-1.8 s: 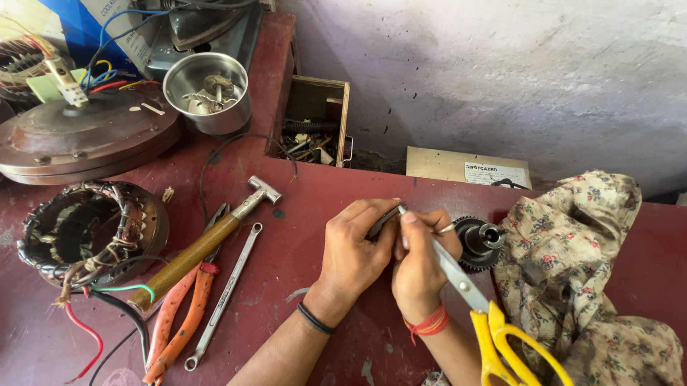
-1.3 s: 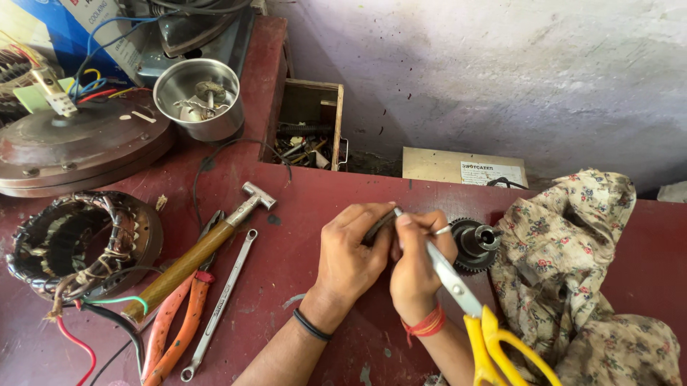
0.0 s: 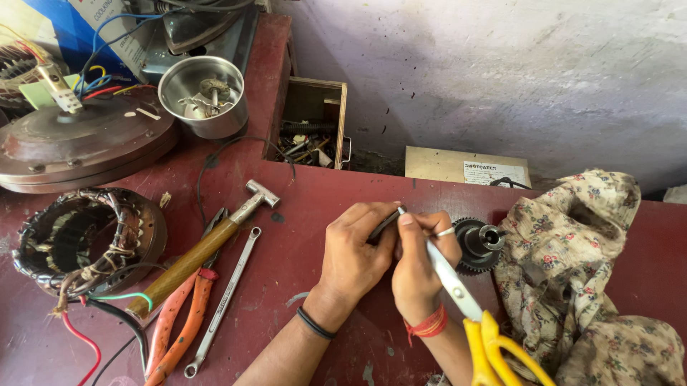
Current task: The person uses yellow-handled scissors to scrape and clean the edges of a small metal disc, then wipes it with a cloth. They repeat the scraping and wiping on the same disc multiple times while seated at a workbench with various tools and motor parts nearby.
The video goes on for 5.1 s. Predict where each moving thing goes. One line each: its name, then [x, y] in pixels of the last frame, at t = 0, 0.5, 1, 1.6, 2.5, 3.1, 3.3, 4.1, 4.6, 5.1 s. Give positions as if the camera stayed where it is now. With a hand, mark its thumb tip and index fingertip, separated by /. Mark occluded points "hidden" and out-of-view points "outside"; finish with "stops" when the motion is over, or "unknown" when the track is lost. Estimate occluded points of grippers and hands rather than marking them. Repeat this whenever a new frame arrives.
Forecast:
yellow-handled scissors: [477, 314] [468, 329] [470, 323] [470, 319] [473, 315] [477, 319] [476, 313] [473, 316] [495, 288] [487, 300]
right hand: [407, 223]/[408, 233] [394, 231]/[400, 236] [399, 226]/[401, 234] [399, 222]/[401, 232] [399, 224]/[401, 231] [401, 223]/[403, 232] [406, 222]/[408, 231] [408, 217]/[407, 229] [419, 213]/[421, 223] [416, 212]/[416, 223]

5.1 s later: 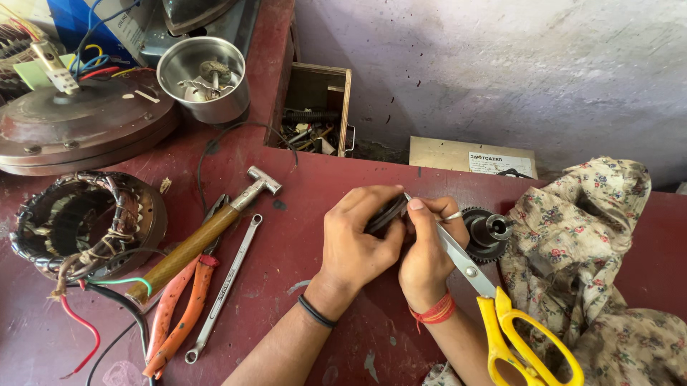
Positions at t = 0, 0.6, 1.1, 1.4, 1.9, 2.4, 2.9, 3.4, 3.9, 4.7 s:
yellow-handled scissors: [491, 293] [488, 297] [484, 304] [484, 304] [477, 309] [484, 299] [474, 312] [466, 323] [476, 305] [479, 311]
right hand: [419, 203]/[420, 213] [414, 208]/[413, 220] [409, 210]/[409, 217] [404, 210]/[408, 220] [402, 213]/[404, 222] [406, 208]/[407, 219] [396, 219]/[401, 228] [389, 223]/[394, 229] [401, 214]/[403, 223] [405, 215]/[406, 224]

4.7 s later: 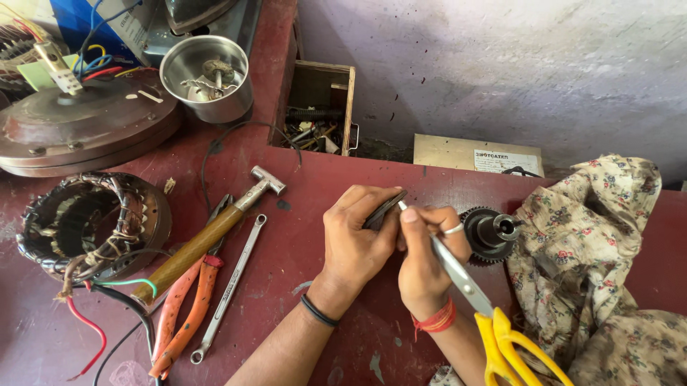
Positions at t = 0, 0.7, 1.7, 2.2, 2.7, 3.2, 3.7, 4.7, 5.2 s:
yellow-handled scissors: [487, 311] [483, 304] [474, 320] [494, 298] [492, 297] [481, 312] [473, 317] [478, 310] [492, 299]
right hand: [411, 213]/[412, 221] [407, 211]/[408, 220] [394, 221]/[401, 226] [412, 208]/[414, 219] [409, 210]/[411, 221] [395, 223]/[402, 229] [385, 224]/[394, 231] [375, 233]/[385, 242] [411, 209]/[414, 215]

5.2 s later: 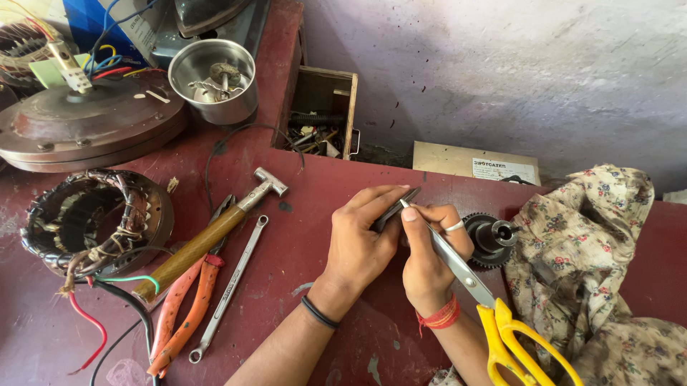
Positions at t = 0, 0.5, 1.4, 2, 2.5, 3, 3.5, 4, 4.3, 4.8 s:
yellow-handled scissors: [489, 302] [495, 297] [479, 311] [484, 302] [476, 312] [486, 302] [502, 281] [494, 295] [492, 300] [481, 315]
right hand: [411, 213]/[413, 219] [419, 208]/[418, 212] [411, 209]/[413, 213] [406, 209]/[409, 216] [404, 211]/[406, 216] [412, 208]/[412, 219] [421, 203]/[421, 215] [418, 209]/[417, 220] [418, 211]/[416, 222] [403, 221]/[408, 228]

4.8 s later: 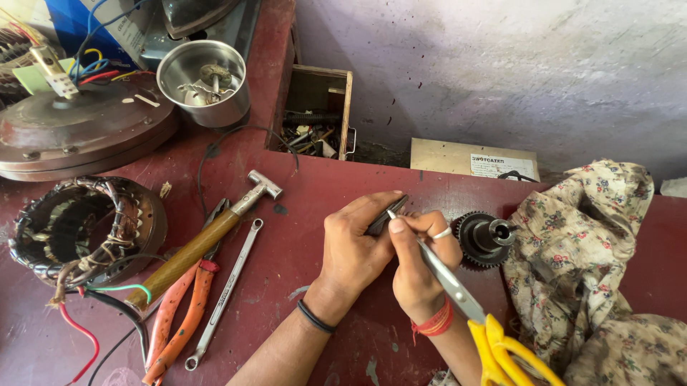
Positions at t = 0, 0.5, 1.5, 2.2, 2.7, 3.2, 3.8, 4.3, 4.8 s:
yellow-handled scissors: [480, 317] [479, 325] [477, 319] [473, 321] [464, 330] [469, 324] stops
right hand: [399, 223]/[404, 230] [396, 228]/[401, 237] [404, 217]/[408, 222] [398, 220]/[407, 226] [384, 225]/[393, 229] [388, 226]/[395, 231] [377, 232]/[389, 236] [392, 223]/[398, 229] [393, 224]/[397, 230]

